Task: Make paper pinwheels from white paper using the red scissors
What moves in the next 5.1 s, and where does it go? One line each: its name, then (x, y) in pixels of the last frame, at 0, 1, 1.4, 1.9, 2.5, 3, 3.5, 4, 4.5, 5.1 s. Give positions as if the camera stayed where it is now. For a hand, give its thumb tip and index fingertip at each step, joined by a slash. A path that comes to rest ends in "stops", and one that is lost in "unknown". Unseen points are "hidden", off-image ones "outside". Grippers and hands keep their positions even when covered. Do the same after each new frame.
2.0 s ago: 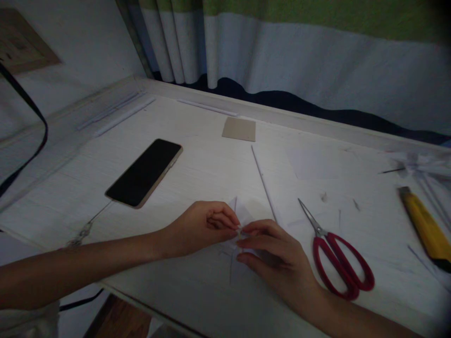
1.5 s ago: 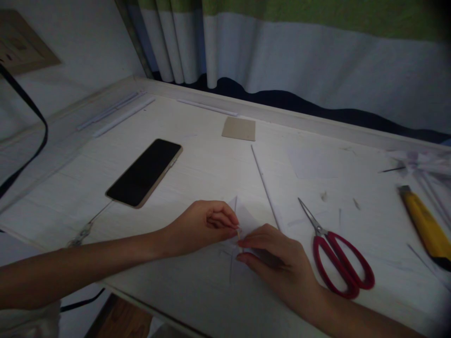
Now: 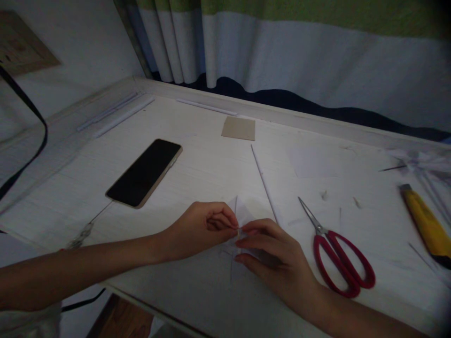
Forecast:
left hand: (239, 234)/(236, 230) (237, 236)/(236, 233) (236, 238)/(236, 235) (236, 238)/(236, 235) (236, 238)/(237, 235) (237, 236)/(236, 232) (237, 236)/(231, 230) (236, 236)/(223, 228) (235, 236)/(223, 228) (233, 238)/(221, 232)
right hand: (240, 259)/(236, 248) (240, 257)/(235, 249) (240, 257)/(234, 251) (238, 259)/(233, 253) (239, 257)/(232, 250) (238, 257)/(235, 243) (238, 256)/(236, 240) stops

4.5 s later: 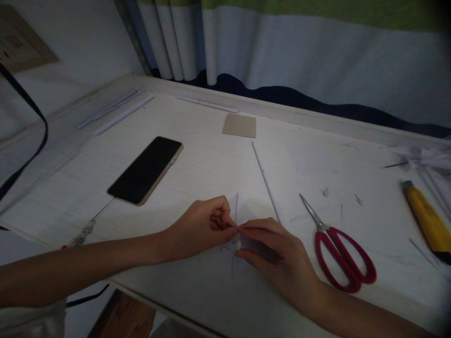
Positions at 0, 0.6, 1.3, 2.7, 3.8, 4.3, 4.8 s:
right hand: (240, 252)/(237, 234) (239, 253)/(236, 235) (239, 254)/(236, 237) (248, 252)/(242, 247) (250, 252)/(239, 248) (243, 252)/(243, 232) (243, 250)/(237, 232)

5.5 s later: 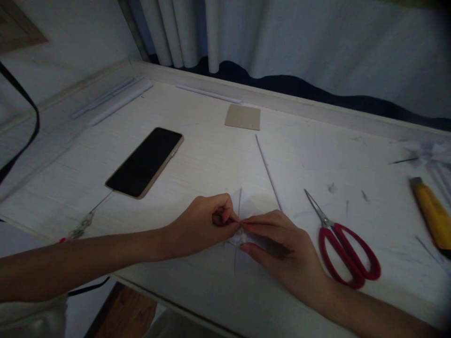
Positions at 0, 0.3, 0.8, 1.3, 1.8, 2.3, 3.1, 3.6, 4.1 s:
left hand: (238, 226)/(223, 222) (238, 228)/(223, 222) (237, 229)/(223, 222) (234, 230)/(223, 225) (238, 227)/(222, 221) (235, 224)/(223, 221) (239, 224)/(234, 221) (240, 222)/(237, 217) (240, 222)/(238, 218)
right hand: (244, 246)/(240, 228) (245, 246)/(241, 229) (243, 246)/(240, 229) (245, 242)/(239, 231) (246, 243)/(241, 226) (250, 239)/(245, 235) (261, 231)/(254, 225) (264, 232)/(260, 228) (257, 232)/(253, 231)

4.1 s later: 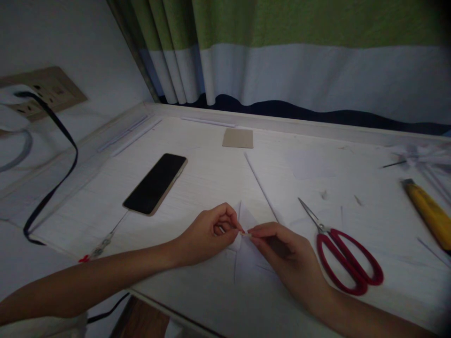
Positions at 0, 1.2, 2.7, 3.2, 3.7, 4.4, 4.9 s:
folded white paper pinwheel: (245, 244) (240, 189) (370, 154) stops
square white paper sheet: (310, 164) (310, 164) (294, 157) (289, 167) (262, 219) (273, 211) (265, 219)
left hand: (240, 231)/(238, 228) (247, 163)/(260, 165) (284, 149)/(281, 146) (280, 168)/(277, 162) (248, 214)/(261, 209) (263, 221)/(272, 221) (265, 231)/(268, 230)
right hand: (255, 240)/(252, 239) (349, 238)/(346, 238) (344, 232)/(335, 227) (339, 261)/(346, 249) (340, 251)/(339, 241) (305, 231)/(294, 223) (291, 251)/(281, 241)

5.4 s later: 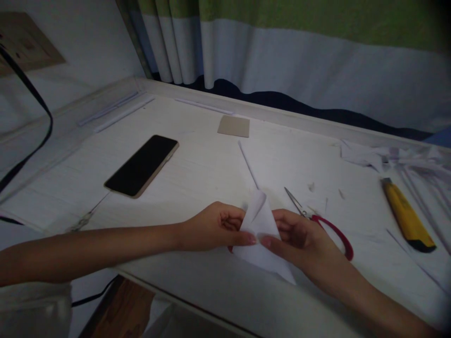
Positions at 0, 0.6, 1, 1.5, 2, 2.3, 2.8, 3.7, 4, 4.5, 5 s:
square white paper sheet: (261, 238) (253, 263) (251, 276) (251, 276) (249, 275) (249, 276) (250, 242) (270, 240) (280, 247) (292, 253) (276, 256)
left hand: (257, 243)/(255, 240) (256, 242)/(251, 243) (255, 258)/(268, 258) (258, 255)/(259, 260) (257, 256)/(263, 260) (257, 257)/(262, 259) (252, 217)/(245, 220) (270, 246)/(259, 248) (287, 261)/(279, 248) (298, 228)/(290, 228) (286, 228)/(281, 240)
right hand: (261, 241)/(259, 228) (257, 247)/(261, 249) (262, 237)/(260, 234) (261, 236)/(261, 235) (260, 236)/(259, 246) (260, 236)/(260, 246) unknown

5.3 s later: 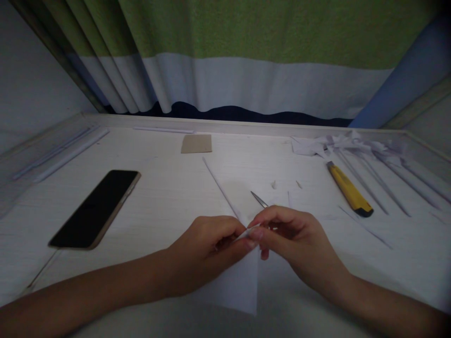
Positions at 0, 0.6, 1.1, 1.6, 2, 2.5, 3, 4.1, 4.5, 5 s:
square white paper sheet: (237, 275) (239, 286) (241, 292) (242, 293) (243, 293) (244, 295) (245, 297) (244, 297) (235, 256) (233, 255)
left hand: (252, 242)/(244, 257) (255, 250)/(257, 262) (260, 256)/(242, 268) (258, 256)/(244, 267) (261, 258)/(243, 269) (260, 258)/(242, 268) (261, 260)/(242, 270) (258, 252)/(237, 264) (242, 216)/(221, 232) (240, 213)/(221, 231)
right hand: (246, 235)/(251, 234) (248, 234)/(250, 238) (248, 233)/(248, 243) (248, 237)/(252, 236) (250, 235)/(252, 239) (247, 236)/(251, 239) (249, 235)/(252, 241) (248, 234)/(253, 233) (240, 247)/(253, 240) (240, 242)/(251, 247)

